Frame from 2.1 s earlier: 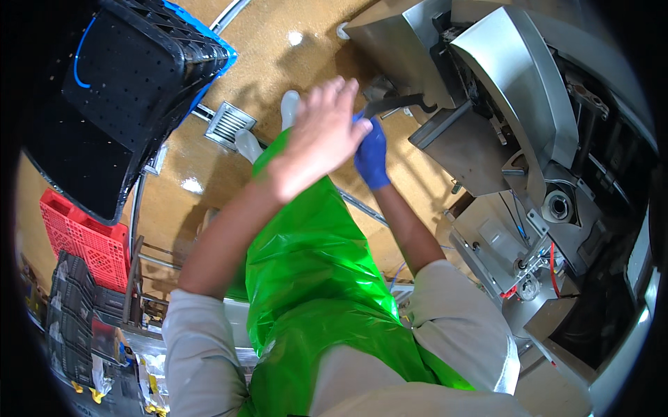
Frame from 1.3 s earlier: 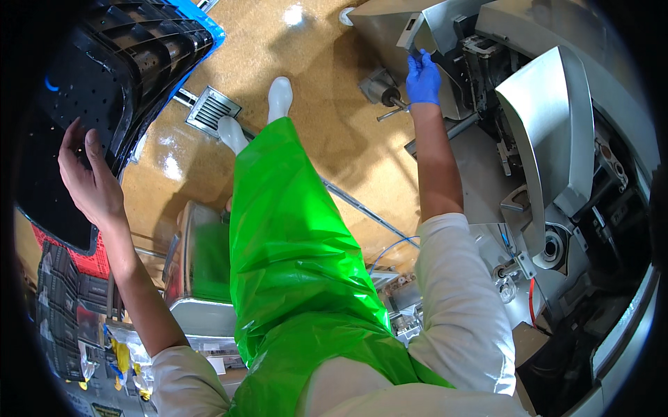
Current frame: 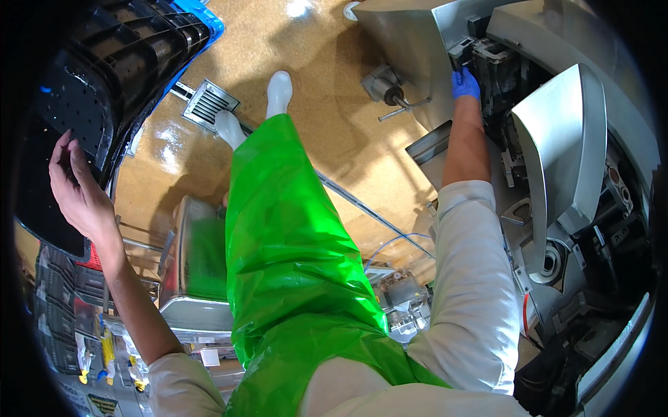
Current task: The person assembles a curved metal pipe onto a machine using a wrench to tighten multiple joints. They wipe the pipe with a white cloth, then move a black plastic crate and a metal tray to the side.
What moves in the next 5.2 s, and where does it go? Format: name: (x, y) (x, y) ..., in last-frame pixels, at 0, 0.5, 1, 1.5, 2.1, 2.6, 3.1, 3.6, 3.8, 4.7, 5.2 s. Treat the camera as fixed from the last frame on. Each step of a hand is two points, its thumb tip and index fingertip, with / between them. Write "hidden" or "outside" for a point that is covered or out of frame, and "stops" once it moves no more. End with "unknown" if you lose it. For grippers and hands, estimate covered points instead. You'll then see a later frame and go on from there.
black plastic crate on blue base: (89, 104) (89, 104) (74, 123) (85, 120) (148, 141) (115, 203) (126, 130) (191, 183) (238, 221) (327, 285) (340, 302)
short curved blue hose: hidden hidden hidden hidden (86, 90) (145, 318) (321, 357) (366, 339) (358, 343) (351, 330) (352, 330)
left hand: (71, 145)/(68, 131) (71, 147)/(69, 132) (102, 128)/(93, 122) (179, 174)/(175, 173) (111, 117)/(109, 121) (161, 327)/(168, 316) (324, 334)/(324, 329) (371, 324)/(372, 321) (364, 328)/(365, 326) stops
right hand: (463, 66)/(461, 67) (464, 66)/(459, 68) (374, 62)/(379, 52) (172, 198)/(170, 179) (248, 224)/(247, 208) (212, 222)/(215, 194) (186, 137)/(168, 126) (263, 164)/(255, 157) (294, 205)/(286, 199) (337, 264)/(333, 258) (334, 301)/(329, 297)

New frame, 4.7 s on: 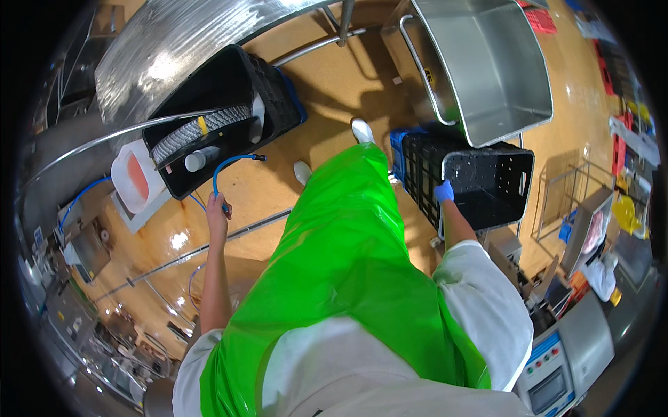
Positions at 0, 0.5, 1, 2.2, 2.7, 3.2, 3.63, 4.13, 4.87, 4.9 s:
black plastic crate on blue base: (475, 186) (403, 177) (376, 149) (329, 80) (335, 78) stops
short curved blue hose: (224, 164) (217, 170) (206, 179) (207, 174) (185, 105) (233, 89) hidden hidden hidden hidden
left hand: (219, 194)/(222, 201) (213, 191)/(215, 198) (207, 199)/(208, 205) (213, 203)/(217, 209) (184, 144)/(190, 150) (220, 64)/(196, 61) (407, 101)/(404, 92) (410, 61)/(394, 63) (399, 64)/(398, 73) (398, 65)/(397, 73)
right hand: (437, 187)/(442, 184) (396, 164)/(412, 162) (392, 219)/(405, 215) (341, 155)/(344, 151) (348, 150)/(355, 151) (407, 189)/(416, 190) (436, 186)/(436, 191) (484, 159)/(486, 160) (469, 145)/(473, 149) (470, 144)/(475, 148)

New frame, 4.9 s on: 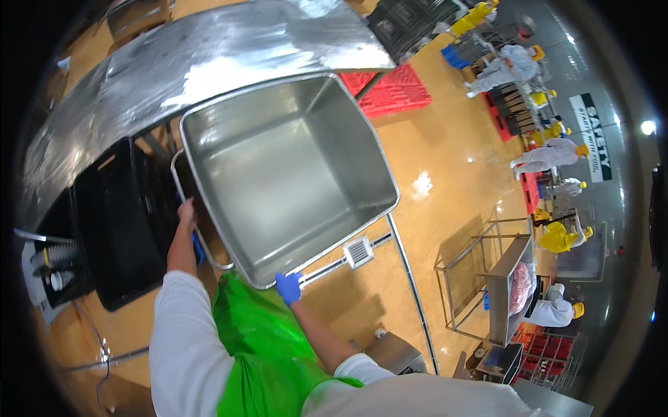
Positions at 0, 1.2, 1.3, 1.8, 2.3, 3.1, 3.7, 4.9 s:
stainless steel wheeled tub: (288, 177) (288, 177) (288, 177) (288, 177) (279, 200) (278, 202) (294, 211) (387, 185)
left hand: (192, 197)/(190, 207) (182, 233)/(163, 231) (180, 235)/(157, 231) (205, 291)/(200, 297) (315, 291)/(299, 294) (345, 269)/(336, 267) (371, 203)/(363, 208) (424, 181)/(419, 186)
right hand: (279, 271)/(293, 272) (335, 286)/(345, 285) (340, 283)/(350, 282) (358, 260)/(364, 257) (359, 213)/(363, 208) (493, 190)/(494, 191) (433, 132)/(430, 129) (482, 139)/(481, 137)

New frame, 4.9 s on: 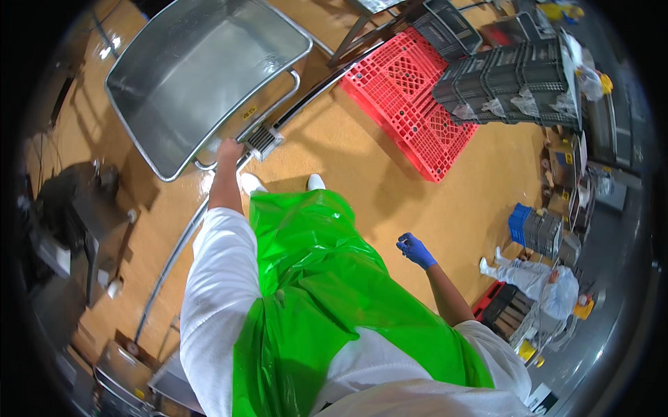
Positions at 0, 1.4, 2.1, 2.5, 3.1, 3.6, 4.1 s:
stainless steel wheeled tub: (204, 81) (323, 208) (363, 212) (373, 218) (368, 222) (365, 237) (348, 232)
left hand: (242, 141)/(236, 142) (388, 271)/(381, 270) (404, 293)/(398, 297) (418, 290)/(412, 295) (415, 280)/(408, 287) (420, 272)/(413, 281) (432, 265)/(424, 269)
right hand: (397, 244)/(400, 241) (410, 216)/(412, 218) (444, 185)/(446, 187) (450, 191)/(452, 192) (430, 179)/(429, 172) (422, 178)/(422, 177) (428, 219)/(436, 221)

